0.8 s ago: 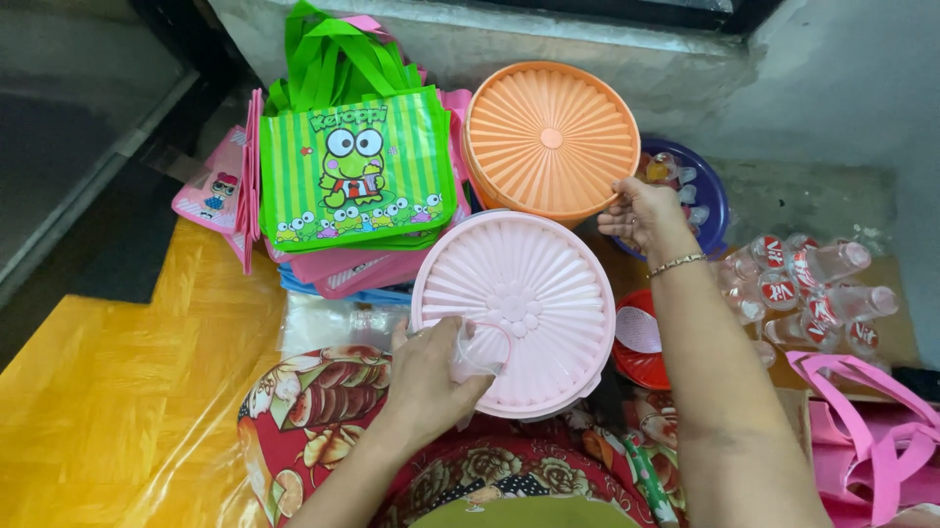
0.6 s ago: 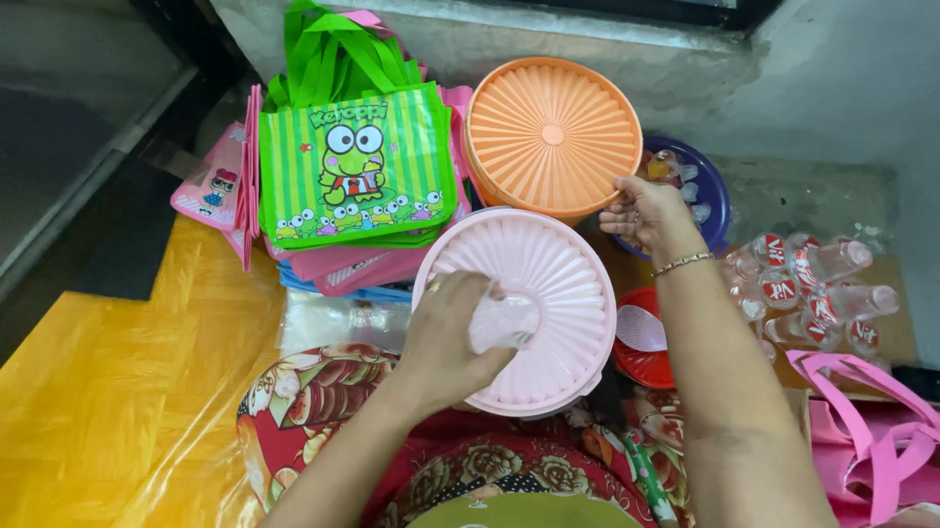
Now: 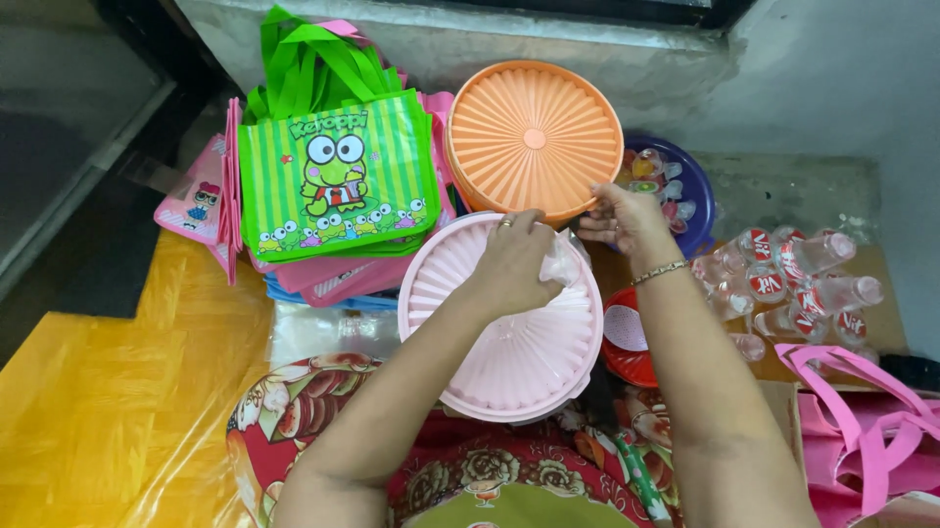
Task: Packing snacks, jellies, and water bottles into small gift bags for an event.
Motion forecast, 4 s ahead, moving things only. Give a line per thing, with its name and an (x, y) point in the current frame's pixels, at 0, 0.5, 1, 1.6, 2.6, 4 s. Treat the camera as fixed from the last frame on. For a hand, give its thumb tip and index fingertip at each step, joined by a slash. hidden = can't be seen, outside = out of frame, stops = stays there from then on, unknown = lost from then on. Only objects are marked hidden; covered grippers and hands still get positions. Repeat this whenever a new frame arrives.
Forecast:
orange round lid: (535, 139) (535, 136) (542, 122) (589, 78) (489, 325) (489, 325)
small clear plastic bag: (558, 264) hidden hidden (551, 273) (396, 363) (337, 272)
pale pink plastic scoop: (626, 327) (626, 327) (626, 327) (626, 327) (639, 334) (540, 124)
left hand: (558, 287)/(549, 251) (560, 299)/(553, 257) (559, 307)/(553, 267) (554, 299)/(545, 251) (443, 386)/(407, 316) (378, 290)/(358, 229)
right hand: (590, 183)/(598, 202) (581, 191)/(598, 198) (606, 163)/(618, 180) (665, 100)/(653, 109) (634, 342)/(657, 303) (555, 132)/(564, 141)

